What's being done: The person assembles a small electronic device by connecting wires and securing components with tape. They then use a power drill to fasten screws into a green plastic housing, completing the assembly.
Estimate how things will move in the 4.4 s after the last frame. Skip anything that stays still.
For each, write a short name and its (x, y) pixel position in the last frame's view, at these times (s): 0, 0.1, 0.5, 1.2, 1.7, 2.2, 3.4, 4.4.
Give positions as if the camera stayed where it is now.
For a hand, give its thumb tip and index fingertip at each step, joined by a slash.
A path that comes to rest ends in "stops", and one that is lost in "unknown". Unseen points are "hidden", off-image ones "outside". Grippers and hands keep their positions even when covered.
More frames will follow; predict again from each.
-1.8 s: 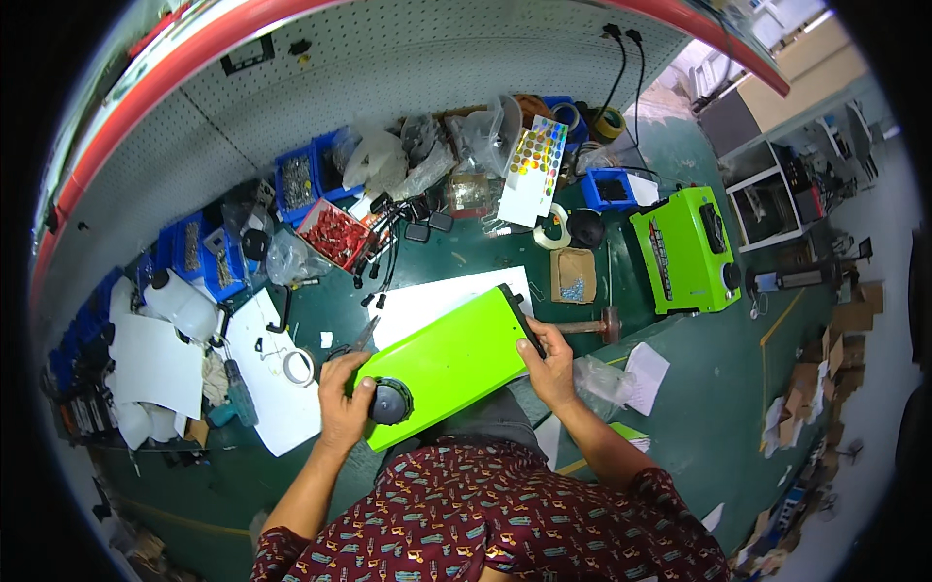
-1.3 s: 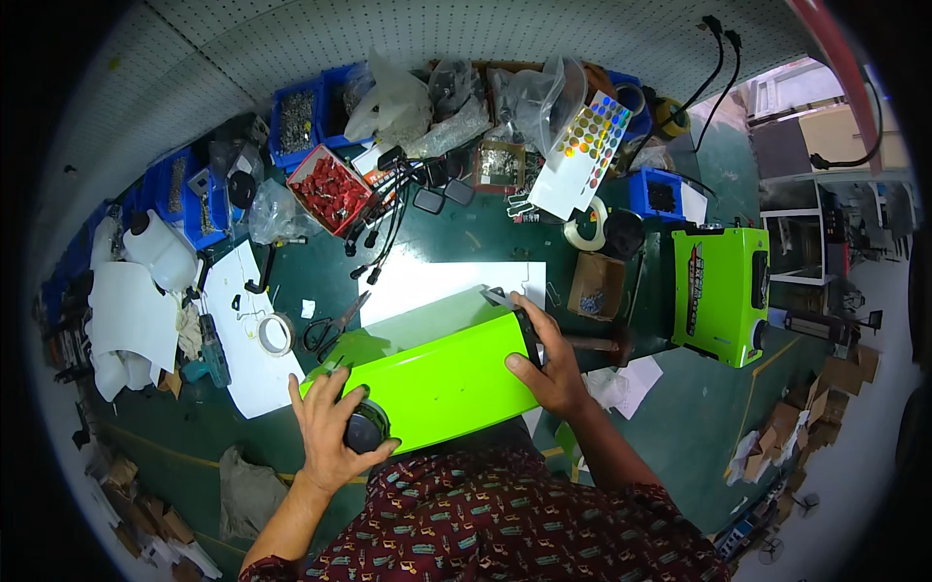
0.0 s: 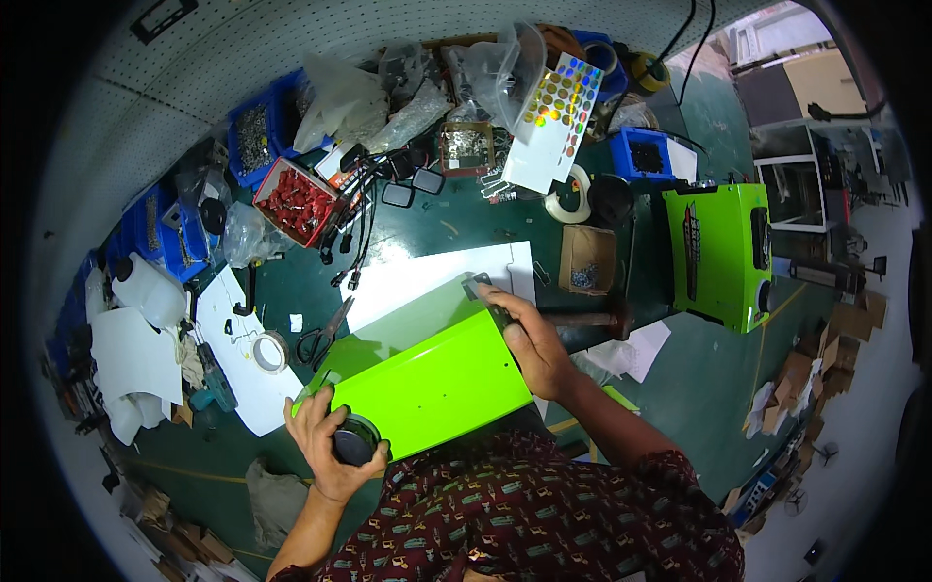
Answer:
green housing with round black cap: (424, 375) (425, 376) (428, 379) (413, 388) (417, 375) (407, 383) (415, 393) (415, 390)
left hand: (378, 444)/(343, 413) (377, 443)/(342, 412) (374, 441)/(338, 412) (375, 452)/(306, 393) (350, 434)/(310, 390) (361, 430)/(300, 393) (310, 407)/(286, 378) (292, 400)/(290, 369)
right hand: (506, 336)/(492, 300) (502, 338)/(489, 298) (486, 355)/(486, 300) (487, 338)/(493, 274) (496, 327)/(508, 261) (484, 341)/(504, 268) (490, 332)/(506, 280) (581, 256)/(579, 256)

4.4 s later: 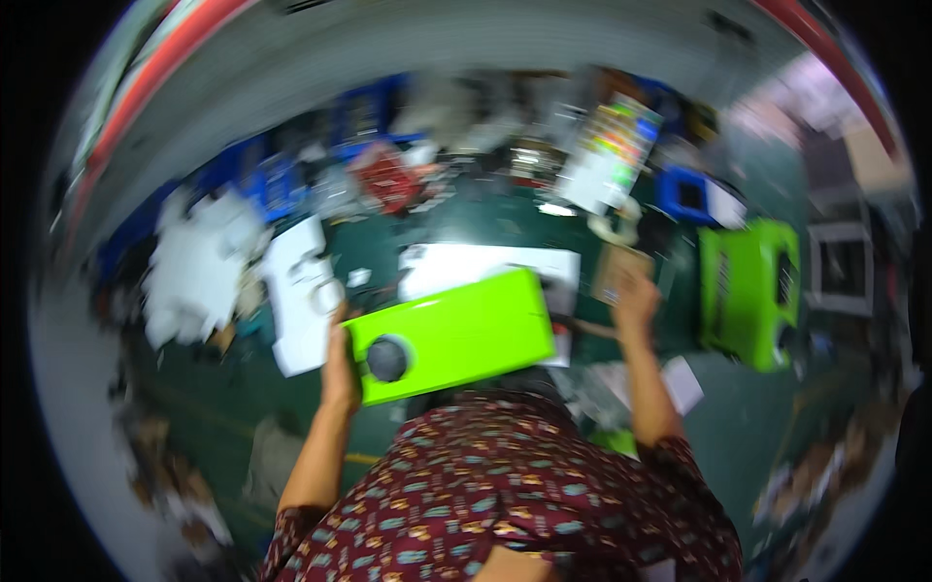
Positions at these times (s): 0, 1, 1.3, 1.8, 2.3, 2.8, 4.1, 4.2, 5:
teal cordless drill: (261, 320) (261, 320) (268, 310) (232, 362) (424, 416) (447, 443) (396, 416) (393, 411) (355, 328)
small silver screw: hidden hidden hidden hidden (538, 358) (543, 354) (529, 324) (532, 319) (424, 236)
left hand: (338, 324)/(343, 304) (257, 319)/(256, 304) (268, 323)/(261, 300) (268, 367)/(264, 352) (418, 425)/(412, 398) (418, 416)/(417, 394) (406, 405)/(397, 377) (404, 405)/(394, 372) (360, 334)/(360, 322)
right hand: (619, 275)/(618, 276) (667, 323)/(666, 317) (616, 340)/(625, 328) (521, 345)/(524, 326) (550, 359)/(549, 344) (553, 351)/(551, 337) (548, 324)/(545, 299) (550, 322)/(547, 294) (530, 320)/(539, 297)

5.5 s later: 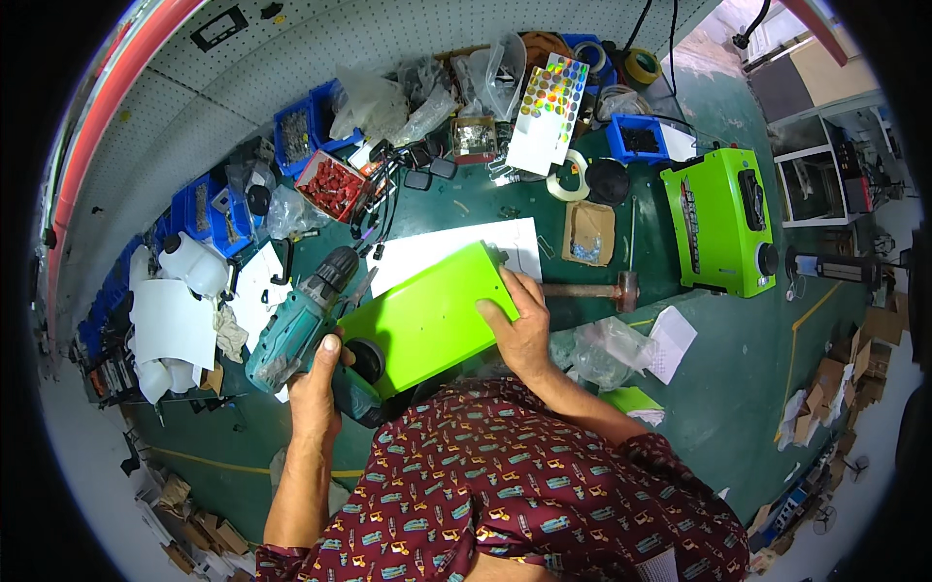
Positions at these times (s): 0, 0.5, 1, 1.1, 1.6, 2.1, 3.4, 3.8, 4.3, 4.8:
green housing with round black cap: (428, 319) (430, 319) (420, 314) (421, 314) (420, 302) (426, 334) (423, 315) stops
teal cordless drill: (300, 326) (305, 330) (360, 349) (367, 345) (387, 337) (425, 314) (353, 361) (285, 446) (305, 435) (235, 427)
small silver screw: (373, 233) (395, 243) (475, 292) (479, 291) (491, 288) hidden hidden hidden hidden hidden
small silver screw: hidden hidden hidden hidden hidden hidden hidden hidden (381, 381) (259, 430)
left hand: (333, 341)/(331, 331) (341, 351)/(334, 333) (387, 379)/(375, 352) (395, 376)/(381, 348) (409, 373)/(399, 337) (402, 338)/(406, 303) (397, 400)/(379, 370) (333, 455)/(315, 435) (335, 457)/(322, 430) (265, 441)/(259, 416)
right hand: (485, 301)/(499, 273) (482, 299)/(497, 270) (481, 299)/(495, 270) (482, 299)/(495, 270) (479, 298)/(491, 268) (472, 302)/(486, 269) (585, 232)/(580, 228) (585, 212)/(587, 210) (399, 373)/(392, 359) (284, 416)/(291, 406)

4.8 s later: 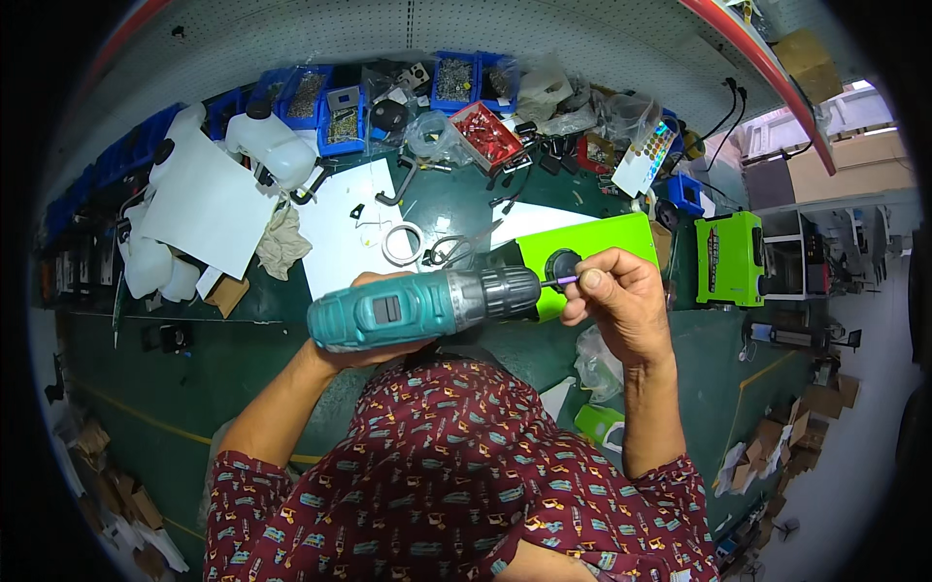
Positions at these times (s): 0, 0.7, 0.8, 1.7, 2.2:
teal cordless drill: (415, 307) (363, 286) (351, 282) (344, 276) (344, 276)
small silver screw: (581, 276) (366, 211) (348, 212) (334, 215) (334, 215)
left hand: (431, 341)/(437, 306) (345, 307)/(347, 273) (336, 306)/(335, 272) (549, 248)/(550, 220) (536, 257)/(536, 235)
right hand: (589, 274)/(578, 272) (556, 272)/(573, 243) (550, 278)/(569, 247) (565, 272)/(582, 250) (556, 275)/(578, 249)

